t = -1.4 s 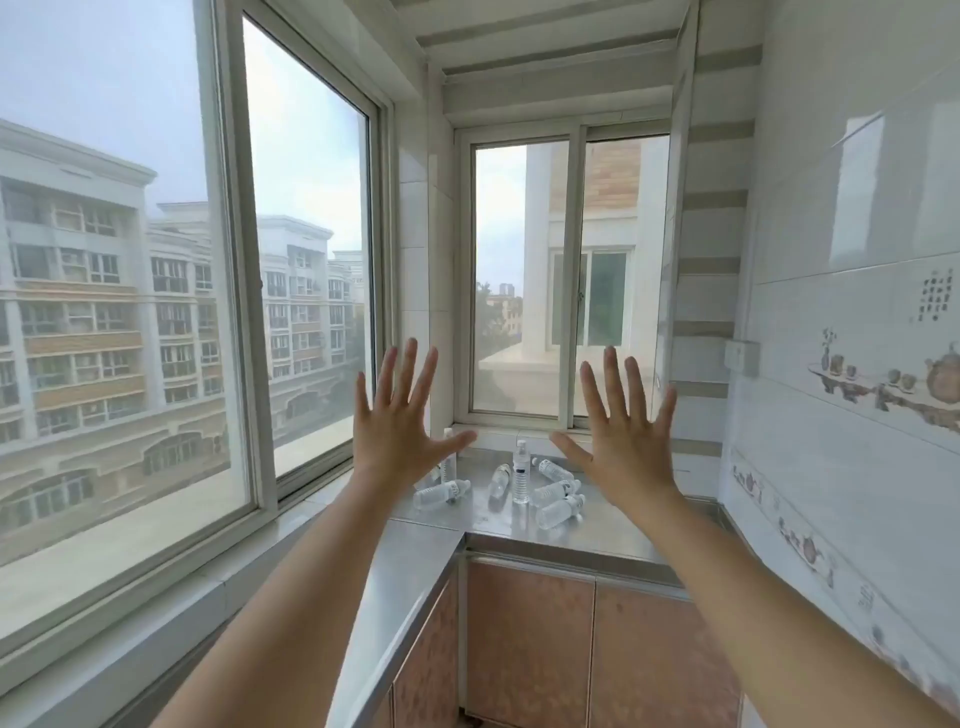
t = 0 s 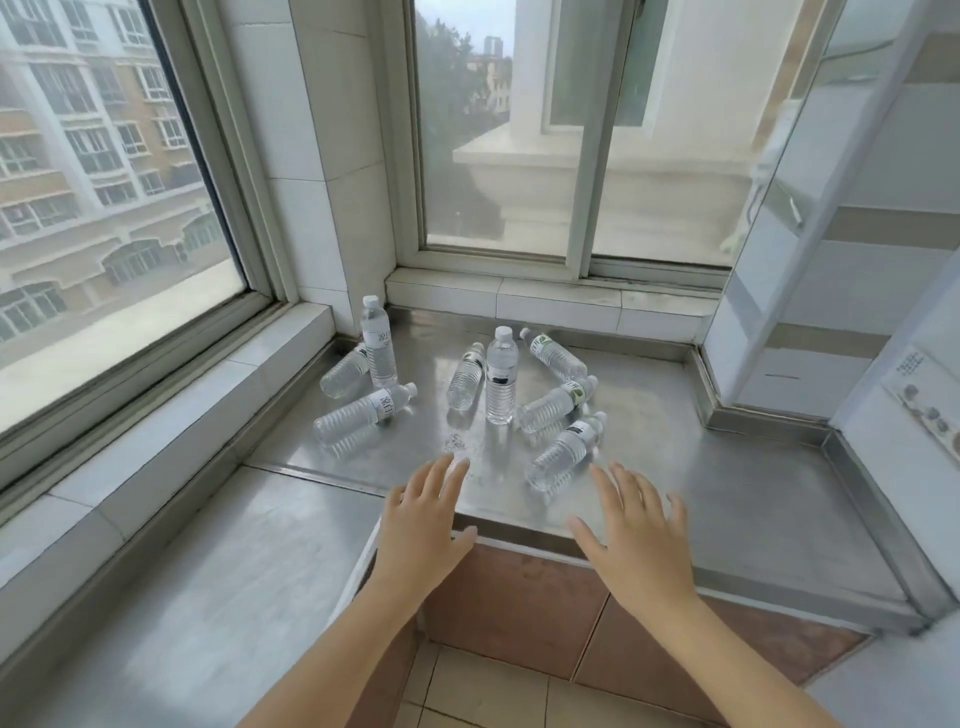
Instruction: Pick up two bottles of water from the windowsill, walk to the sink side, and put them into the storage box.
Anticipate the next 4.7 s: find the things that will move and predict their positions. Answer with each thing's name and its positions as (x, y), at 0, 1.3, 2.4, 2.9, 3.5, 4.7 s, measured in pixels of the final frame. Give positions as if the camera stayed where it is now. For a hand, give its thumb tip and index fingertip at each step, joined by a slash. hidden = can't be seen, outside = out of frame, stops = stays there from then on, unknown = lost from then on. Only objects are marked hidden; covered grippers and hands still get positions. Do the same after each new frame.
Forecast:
clear water bottle with green leaf label: (554, 405) (567, 392) (563, 354) (696, 408) outside hidden
clear water bottle with orange-marked label: (566, 453) (558, 437) (610, 413) (781, 498) hidden hidden
left hand: (473, 557)/(461, 483) (583, 396)/(562, 379) (577, 372)/(566, 337) (705, 433)/(712, 381) outside unknown
right hand: (577, 522)/(598, 487) (549, 431)/(579, 425) (598, 406)/(624, 409) (749, 495)/(837, 483) unknown

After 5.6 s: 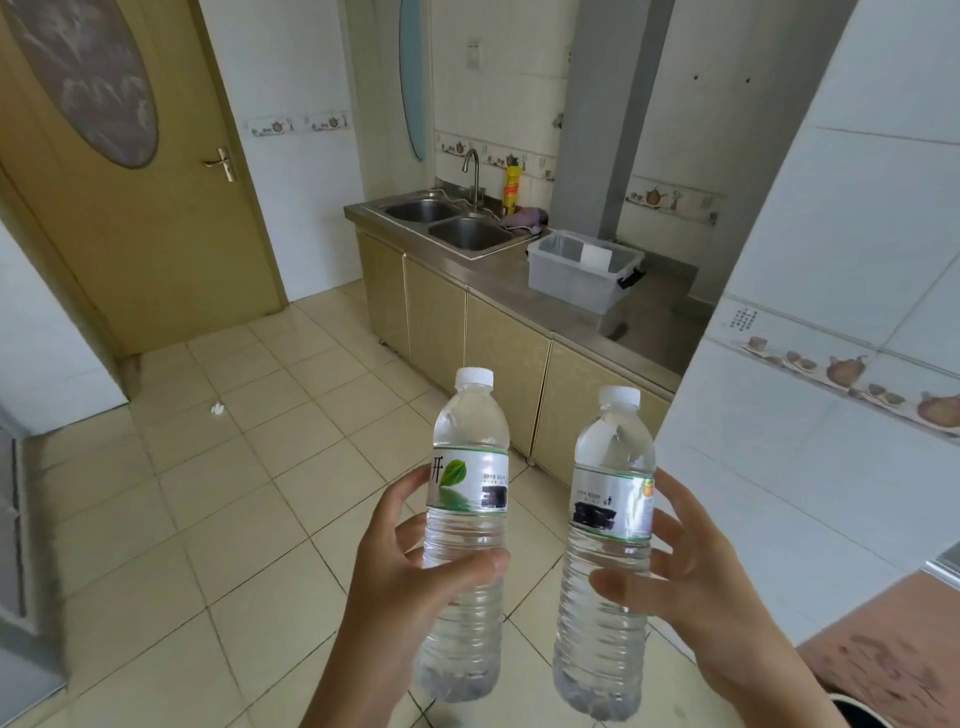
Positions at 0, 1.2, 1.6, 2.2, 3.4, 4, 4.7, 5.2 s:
clear water bottle with green leaf label: (465, 534) (551, 226) (580, 213) (608, 244) (608, 255) (609, 251) (609, 251) hidden
clear water bottle with orange-marked label: (606, 552) (597, 231) (612, 218) (629, 237) (628, 244) (626, 246) (626, 246) hidden
left hand: (504, 576)/(446, 469) (566, 222)/(547, 200) (585, 213)/(583, 196) (610, 249)/(608, 230) (615, 254)/(607, 236) (608, 219)/(612, 218) (602, 247)/(624, 252) (607, 347)/(649, 356)
right hand: (595, 596)/(623, 475) (586, 238)/(607, 213) (596, 225)/(626, 205) (615, 242)/(638, 228) (624, 243)/(643, 240) (630, 224)/(641, 218) (601, 252)/(630, 259) (588, 348)/(620, 373)

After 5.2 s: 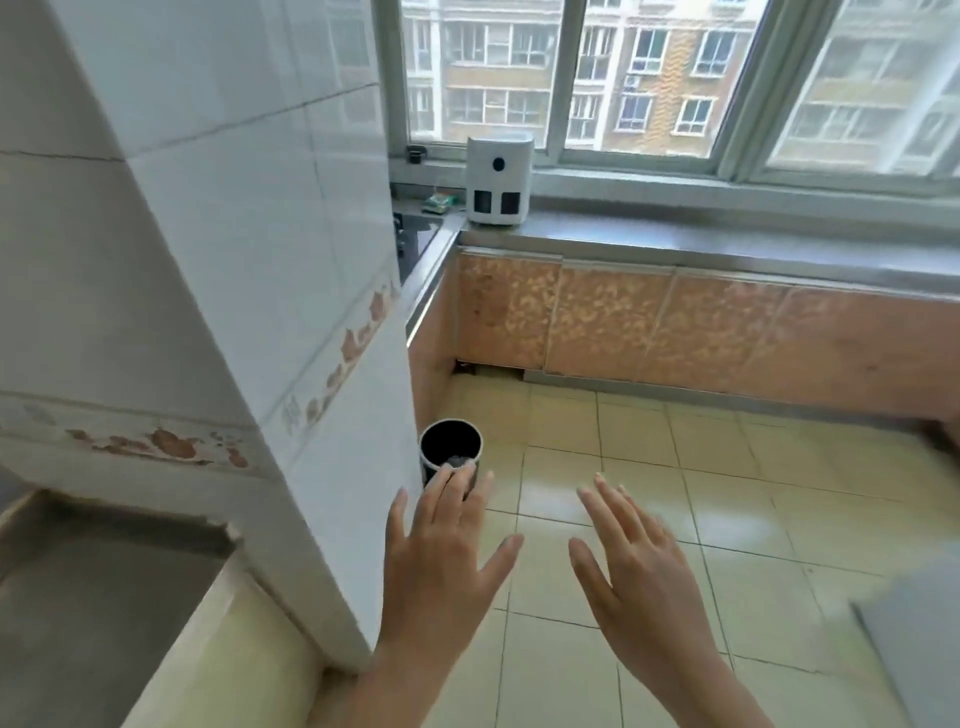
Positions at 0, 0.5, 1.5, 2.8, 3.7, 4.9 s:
left hand: (517, 537)/(489, 483) (775, 453)/(741, 413) (937, 298)/(921, 290) outside outside outside
right hand: (578, 542)/(579, 491) (852, 468)/(837, 435) outside outside outside outside

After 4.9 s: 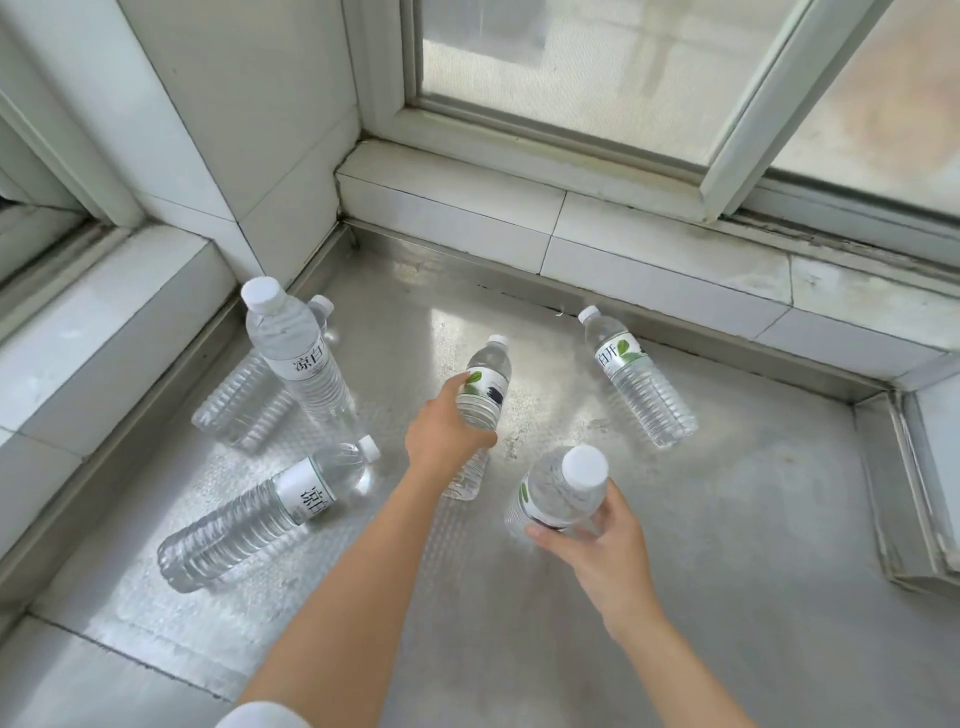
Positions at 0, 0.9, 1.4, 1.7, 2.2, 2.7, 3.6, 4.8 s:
clear water bottle with blacked-out label: (477, 416) (742, 717) hidden hidden hidden hidden hidden hidden
clear water bottle with blacked-out label: (557, 494) outside hidden hidden hidden hidden hidden hidden
left hand: (495, 438)/(470, 375) outside/(699, 609) unknown
right hand: (524, 534)/(557, 472) outside unknown

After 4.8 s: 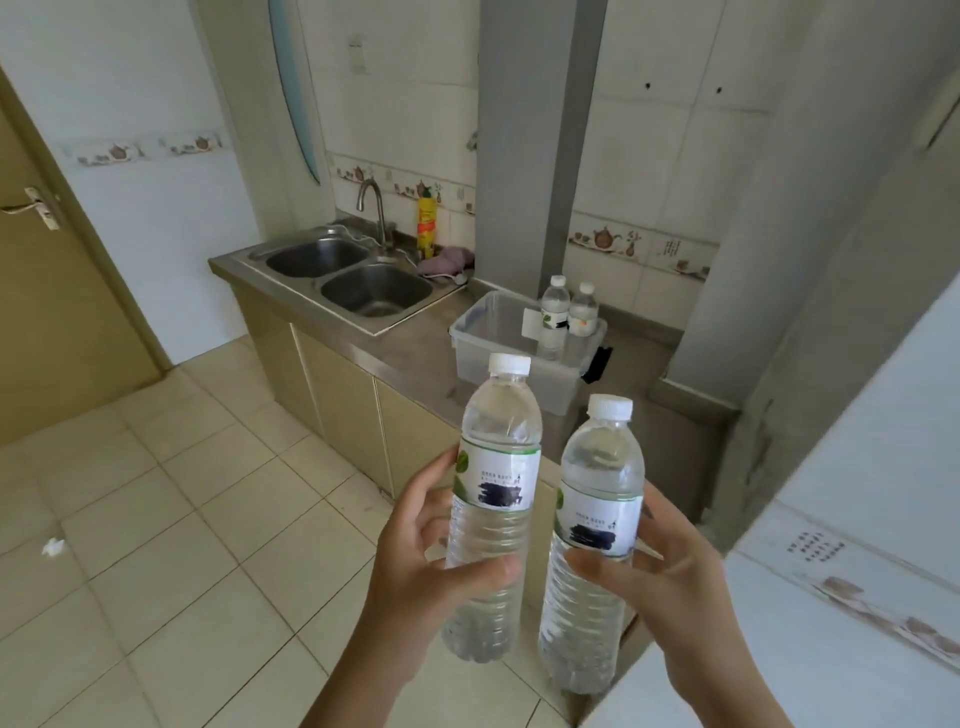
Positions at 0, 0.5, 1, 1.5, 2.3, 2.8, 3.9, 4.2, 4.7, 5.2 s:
clear water bottle with blacked-out label: (494, 507) (515, 314) (542, 273) (554, 311) (545, 315) hidden hidden hidden hidden hidden
clear water bottle with blacked-out label: (593, 543) (575, 331) (577, 285) (577, 300) (571, 315) (567, 279) hidden hidden hidden hidden
left hand: (521, 581)/(466, 454) (530, 349)/(498, 292) (549, 300)/(536, 261) (560, 331)/(549, 301) (554, 327)/(542, 304) (563, 309)/(580, 289) outside unknown
right hand: (572, 570)/(594, 479) (558, 348)/(586, 306) (561, 304)/(595, 275) (559, 321)/(594, 305) (556, 341)/(593, 320) (581, 313)/(611, 319) outside unknown

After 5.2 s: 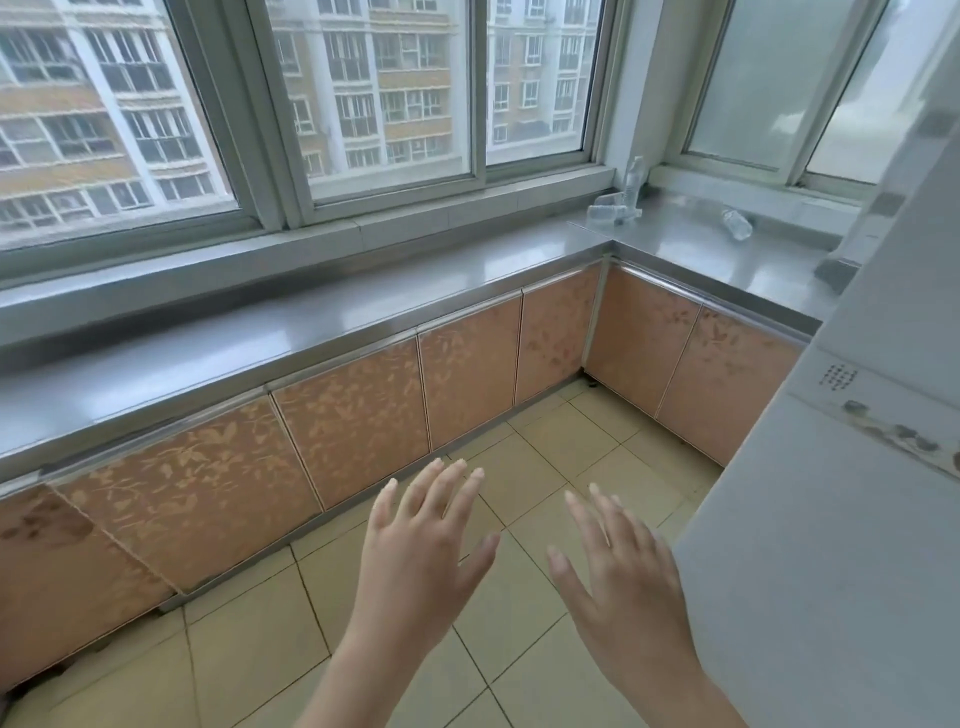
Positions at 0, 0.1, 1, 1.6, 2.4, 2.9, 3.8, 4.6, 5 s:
clear water bottle with Chinese lettering: (612, 213) (612, 213) (612, 213) (612, 213) (612, 213) (612, 213) (611, 208) (594, 153) (592, 139)
clear water bottle with Chinese lettering: (633, 182) (633, 182) (633, 182) (633, 182) (633, 182) (633, 182) (633, 179) (625, 150) (619, 134)
left hand: (492, 536)/(476, 484) (500, 479)/(485, 439) (589, 258)/(582, 252) (628, 211)/(619, 208) (641, 186)/(631, 189) (621, 215)/(617, 204) (612, 212)/(614, 204) (603, 161)/(588, 150) (605, 144)/(580, 137)
right hand: (557, 552)/(569, 507) (557, 491)/(568, 459) (616, 248)/(625, 257) (648, 207)/(656, 208) (658, 180)/(662, 184) (642, 181)/(645, 184) (628, 193)/(636, 182) (620, 162)/(630, 151) (616, 147)/(618, 135)

